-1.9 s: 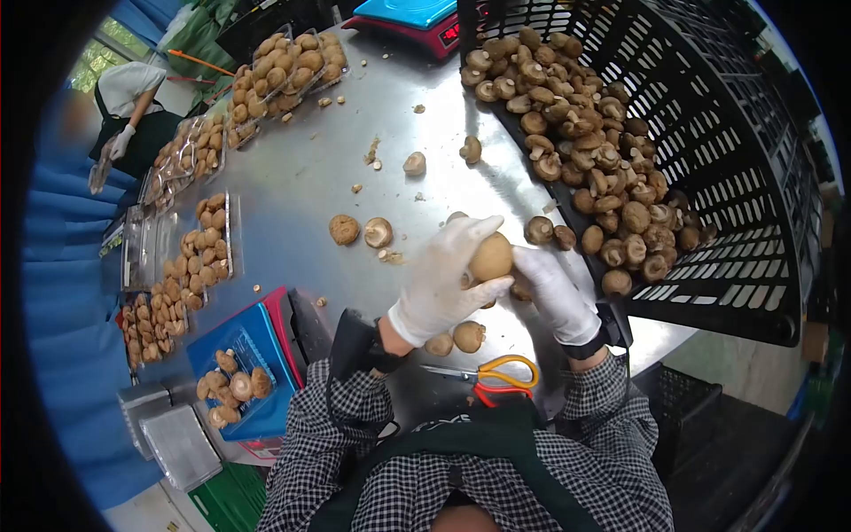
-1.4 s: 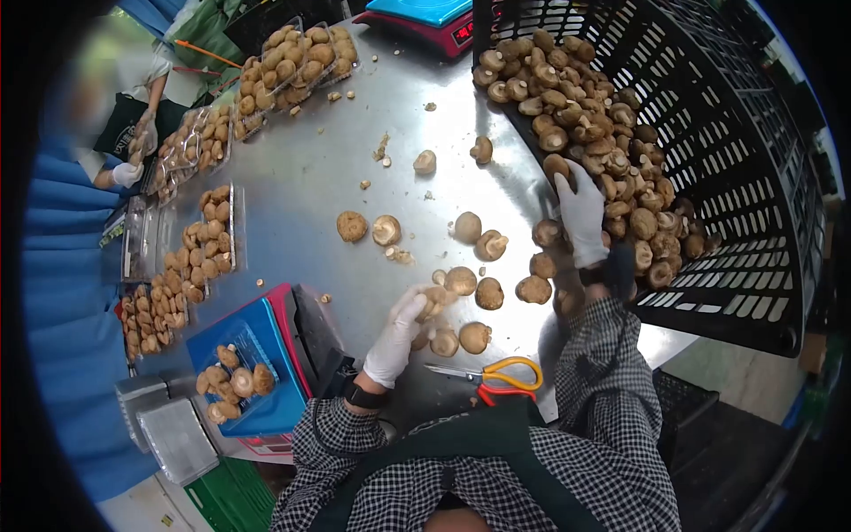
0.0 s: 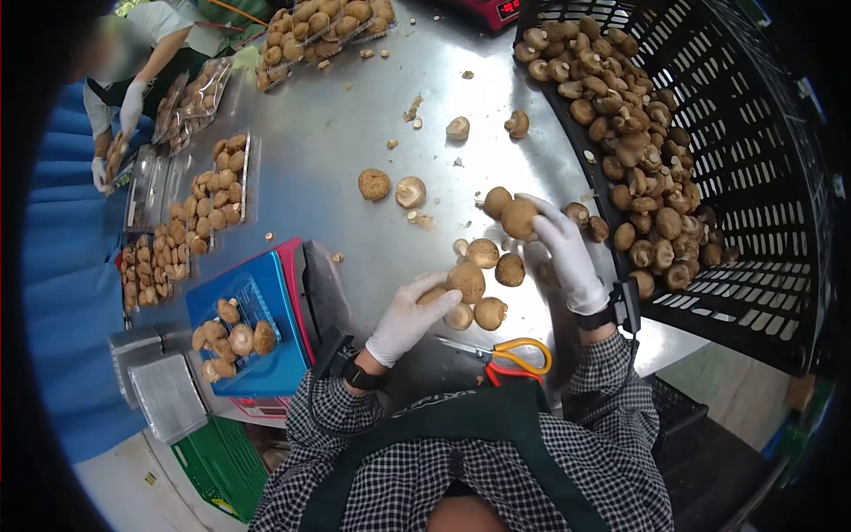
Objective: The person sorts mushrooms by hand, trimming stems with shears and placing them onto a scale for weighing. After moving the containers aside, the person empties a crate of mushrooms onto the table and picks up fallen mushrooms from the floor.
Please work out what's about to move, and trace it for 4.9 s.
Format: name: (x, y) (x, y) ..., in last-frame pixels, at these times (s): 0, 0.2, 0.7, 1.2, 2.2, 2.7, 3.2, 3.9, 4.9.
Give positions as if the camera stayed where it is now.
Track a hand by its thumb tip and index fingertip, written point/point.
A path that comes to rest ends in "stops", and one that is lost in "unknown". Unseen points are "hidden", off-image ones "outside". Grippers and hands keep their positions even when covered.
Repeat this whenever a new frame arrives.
mottled brown mushroom: (465, 282) (472, 281) (472, 282) (463, 289) (241, 381) (247, 373) (244, 373) (245, 368) (227, 355)
large open-cap mushroom: (432, 297) (439, 295) (439, 296) (428, 305) (245, 397) (249, 390) (247, 391) (253, 384) (234, 381)
dark brown mushroom: (520, 218) (521, 233) (526, 252) (519, 231) (266, 334) (256, 339) (263, 319) (231, 346) hidden
left hand: (455, 297)/(454, 280) (461, 295)/(460, 278) (464, 298)/(460, 280) (451, 307)/(448, 284) (250, 394)/(239, 377) (256, 387)/(246, 370) (252, 388)/(243, 370) (250, 381)/(258, 362) (243, 387)/(222, 361)
right hand: (523, 225)/(519, 204) (542, 227)/(514, 213) (511, 220)/(515, 185) (557, 232)/(492, 213) (251, 314)/(225, 284) (277, 346)/(243, 321) (269, 317)/(269, 304) (266, 384)/(234, 351) (252, 365)/(215, 341)

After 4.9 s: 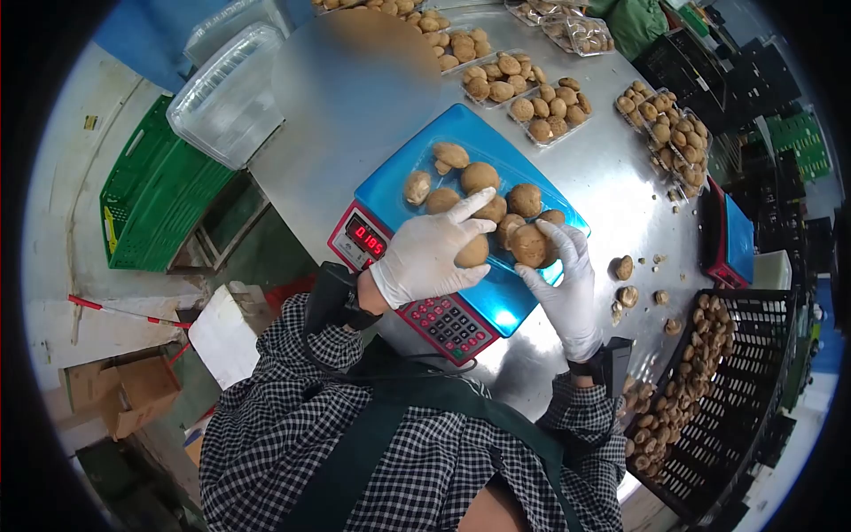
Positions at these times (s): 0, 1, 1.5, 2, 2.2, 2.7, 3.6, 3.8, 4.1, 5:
mottled brown mushroom: (529, 245) (511, 198) stops
large open-cap mushroom: (471, 250) (466, 246) (470, 242) (526, 242) (542, 246) (546, 245) (555, 254) (556, 256) (568, 266) (555, 492)
small brown mushroom: (491, 210) (491, 210) (491, 210) (491, 210) (485, 211) (484, 211) (481, 212) (482, 213) (483, 208) (575, 350)
left hand: (480, 269)/(489, 224) (476, 261)/(480, 230) (493, 276)/(489, 184) (473, 234)/(480, 180) (477, 229)/(487, 184) (476, 226)/(487, 186) (479, 228)/(490, 188) (477, 231)/(490, 189) (478, 227)/(489, 185) (590, 428)/(610, 417)
right hand: (519, 271)/(541, 225) (512, 215)/(521, 179) (491, 270)/(510, 215) (567, 249)/(520, 235) (575, 253)/(532, 240) (577, 252)/(534, 242) (580, 258)/(546, 254) (584, 259)/(546, 253) (593, 270)/(554, 257) (547, 492)/(558, 481)

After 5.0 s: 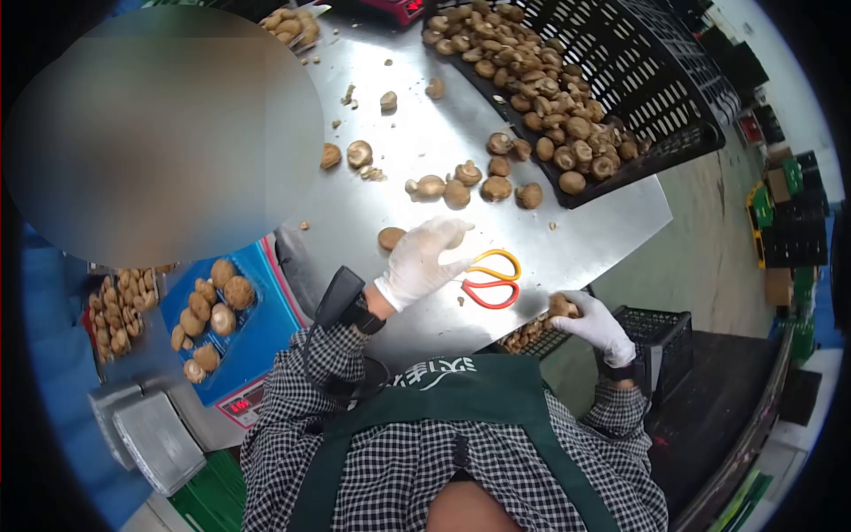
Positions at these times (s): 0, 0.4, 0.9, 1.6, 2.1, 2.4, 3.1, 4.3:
brown mushroom: (496, 189) (508, 184) (516, 175) hidden hidden hidden hidden (451, 218)
round brown mushroom: (529, 196) (529, 196) (528, 190) (472, 220) (467, 223) (472, 214) (461, 228) (470, 205)
flat brown mushroom: hidden hidden hidden (499, 193) (503, 201) (494, 211) (478, 229) (478, 229)
left hand: (468, 263)/(467, 231) (496, 207)/(494, 181) (504, 211)/(504, 175) (490, 229)/(471, 207) (493, 238)/(471, 211) (493, 231)/(470, 206) (479, 246)/(465, 213) (479, 230)/(464, 181)
right hand: (552, 324)/(556, 295) (557, 240)/(566, 216) (539, 194)/(519, 191) (504, 208)/(505, 176) (521, 202)/(500, 193) (498, 217)/(490, 204) (513, 152)/(520, 129) (498, 196)/(493, 176)

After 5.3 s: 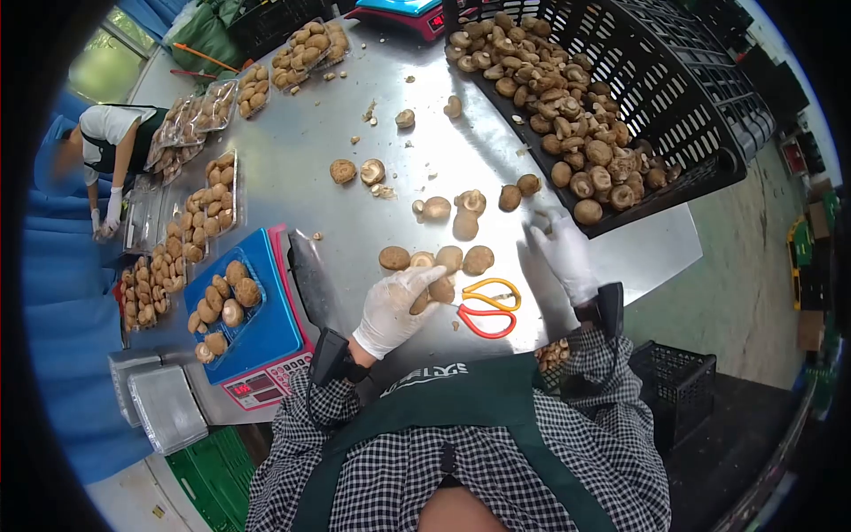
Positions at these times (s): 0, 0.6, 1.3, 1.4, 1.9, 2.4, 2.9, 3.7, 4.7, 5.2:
brown mushroom: (420, 301) (415, 269) hidden hidden hidden hidden hidden hidden hidden hidden
round brown mushroom: (441, 289) (440, 255) (347, 281) (311, 302) (207, 331) (212, 323) stops
small round brown mushroom: (541, 221) (505, 188) (378, 262) (354, 273) (269, 319) (271, 318) (230, 331) (232, 323) stops
left hand: (437, 303)/(444, 270) (435, 278)/(428, 242) (358, 289)/(352, 261) (318, 320)/(304, 285) (212, 335)/(186, 327) (217, 332)/(192, 323) (205, 331)/(194, 330) (209, 331)/(195, 326) (180, 379)/(174, 376) (181, 411)/(174, 409)
right hand: (536, 227)/(540, 212) (506, 203)/(510, 168) (390, 283)/(371, 242) (364, 294)/(345, 258) (277, 338)/(252, 309) (278, 337)/(255, 308) (236, 344)/(215, 319) (235, 336)/(218, 311) (293, 267)/(293, 259) (274, 270)/(276, 258)

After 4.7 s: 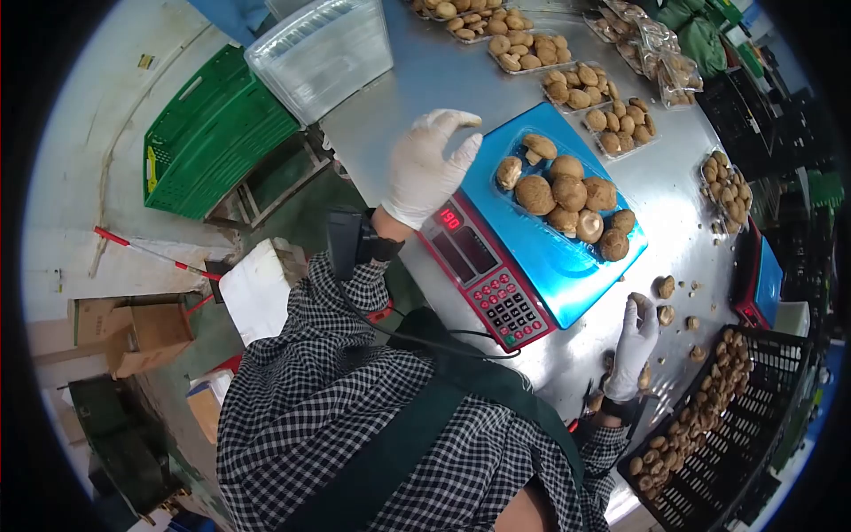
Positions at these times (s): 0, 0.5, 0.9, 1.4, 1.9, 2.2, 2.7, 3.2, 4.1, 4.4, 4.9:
clear plastic tray of mushrooms: (565, 196) (565, 196) (565, 196) (565, 196) (565, 196) (565, 196) (565, 196) (565, 196) (576, 181) (578, 96) (554, 54)
round brown mushroom: (569, 193) (569, 193) (569, 193) (569, 193) (569, 193) (576, 193) (653, 261) (592, 339) (581, 326) hidden hidden
left hand: (476, 139)/(472, 121) (414, 139)/(409, 120) (518, 206)/(523, 171) (493, 237)/(487, 196) (231, 47)/(228, 32) (408, 67)/(414, 54) (470, 103)/(476, 94) (492, 132)/(495, 122) (516, 134)/(511, 140) (512, 68)/(510, 74) (511, 44)/(508, 49)
right hand: (631, 303)/(633, 296) (624, 278)/(627, 269) (619, 297)/(622, 290) (496, 395)/(496, 389) (592, 318)/(599, 301) (579, 216)/(602, 182) (633, 279)/(670, 254) (583, 347)/(618, 332) (634, 252)/(635, 246) (642, 149)/(640, 146) (609, 74)/(607, 74)

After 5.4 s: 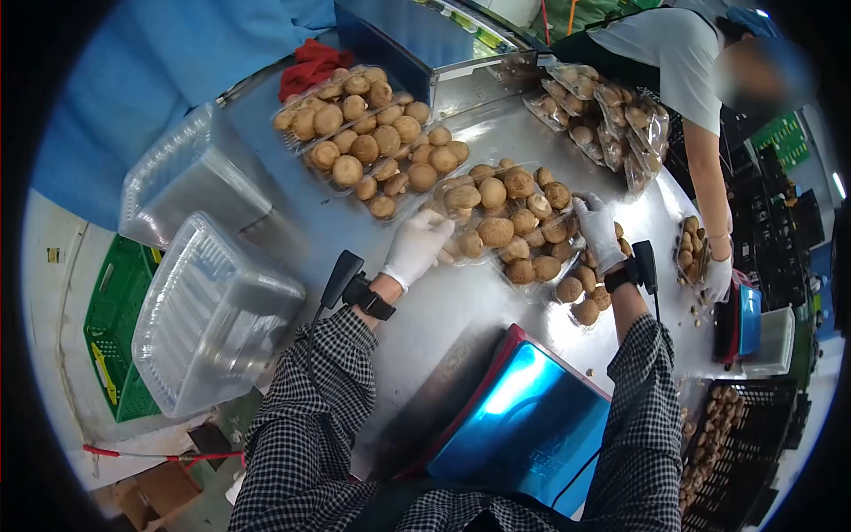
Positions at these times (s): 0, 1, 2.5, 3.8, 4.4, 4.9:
clear plastic tray of mushrooms: (508, 213) (508, 207) (495, 209) (491, 179) stops
empty clear plastic tray: hidden hidden (193, 312) (183, 301) (175, 308) (551, 436)
left hand: (451, 223)/(447, 229) (458, 246)/(458, 251) (467, 244)/(459, 204) (206, 338)/(198, 338) (184, 332)/(179, 325) (544, 482)/(546, 480)
right hand: (573, 198)/(574, 194) (475, 248)/(473, 212) (523, 200)/(533, 174) (611, 456)/(620, 439) (611, 502)/(619, 486) outside/(618, 530)

